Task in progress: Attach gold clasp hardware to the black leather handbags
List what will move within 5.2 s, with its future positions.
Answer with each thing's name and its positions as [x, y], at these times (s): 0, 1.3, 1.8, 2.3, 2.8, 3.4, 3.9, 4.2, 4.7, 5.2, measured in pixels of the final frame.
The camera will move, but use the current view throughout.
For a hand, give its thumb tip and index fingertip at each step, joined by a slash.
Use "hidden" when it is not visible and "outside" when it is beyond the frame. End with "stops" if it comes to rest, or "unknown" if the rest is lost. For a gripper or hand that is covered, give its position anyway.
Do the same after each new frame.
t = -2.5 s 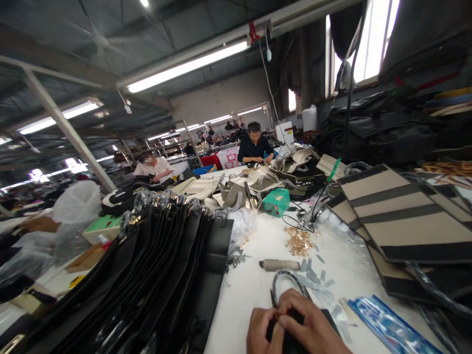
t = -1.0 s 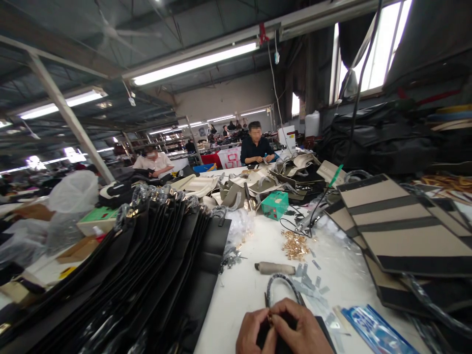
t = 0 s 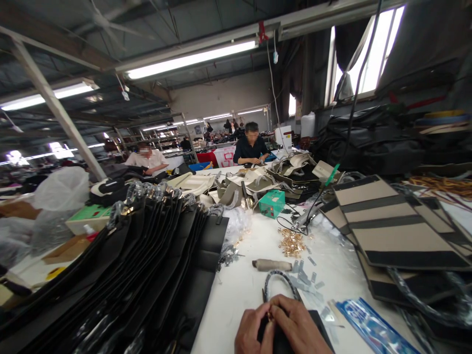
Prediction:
black handbag panel with beige lining: [284, 340] outside outside outside outside outside outside stops
gold clasp: [270, 314] [270, 311] [270, 307] [272, 308] [278, 309] [306, 321] [309, 330] [300, 328] [297, 325] [298, 332]
left hand: [269, 320]/[269, 307] [274, 321]/[272, 310] [272, 318]/[271, 304] [273, 321]/[272, 299] [270, 321]/[263, 300] [280, 332]/[276, 317] [274, 335]/[282, 329] stops
right hand: [272, 304]/[271, 321] [275, 312]/[267, 310] [278, 306]/[269, 297] [277, 311]/[265, 310] [286, 315]/[283, 314] [311, 328]/[308, 325] [315, 337]/[307, 330] [307, 335]/[299, 329] [302, 333]/[297, 334] [302, 338]/[295, 337]

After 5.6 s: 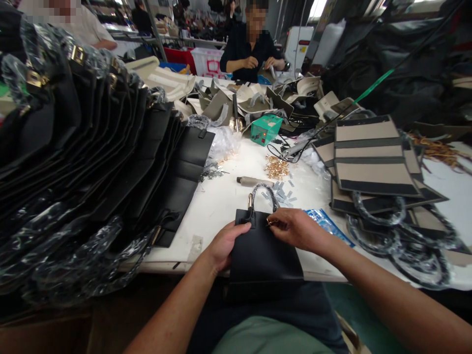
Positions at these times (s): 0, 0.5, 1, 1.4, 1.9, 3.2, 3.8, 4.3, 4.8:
black handbag panel with beige lining: [264, 247] [264, 248] [265, 250] [265, 251] [265, 251] [257, 246] [252, 240] [248, 235] [250, 235]
right hand: [275, 228]/[268, 227] [273, 227]/[267, 229] [269, 229]/[264, 224] [267, 229]/[263, 226] [265, 227]/[260, 225] [263, 233]/[259, 238] [266, 231]/[259, 236] unknown

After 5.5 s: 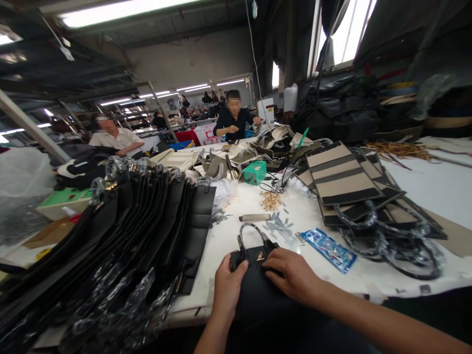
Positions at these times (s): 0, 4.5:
right hand: [268, 274]/[262, 271] [236, 194]/[238, 196]

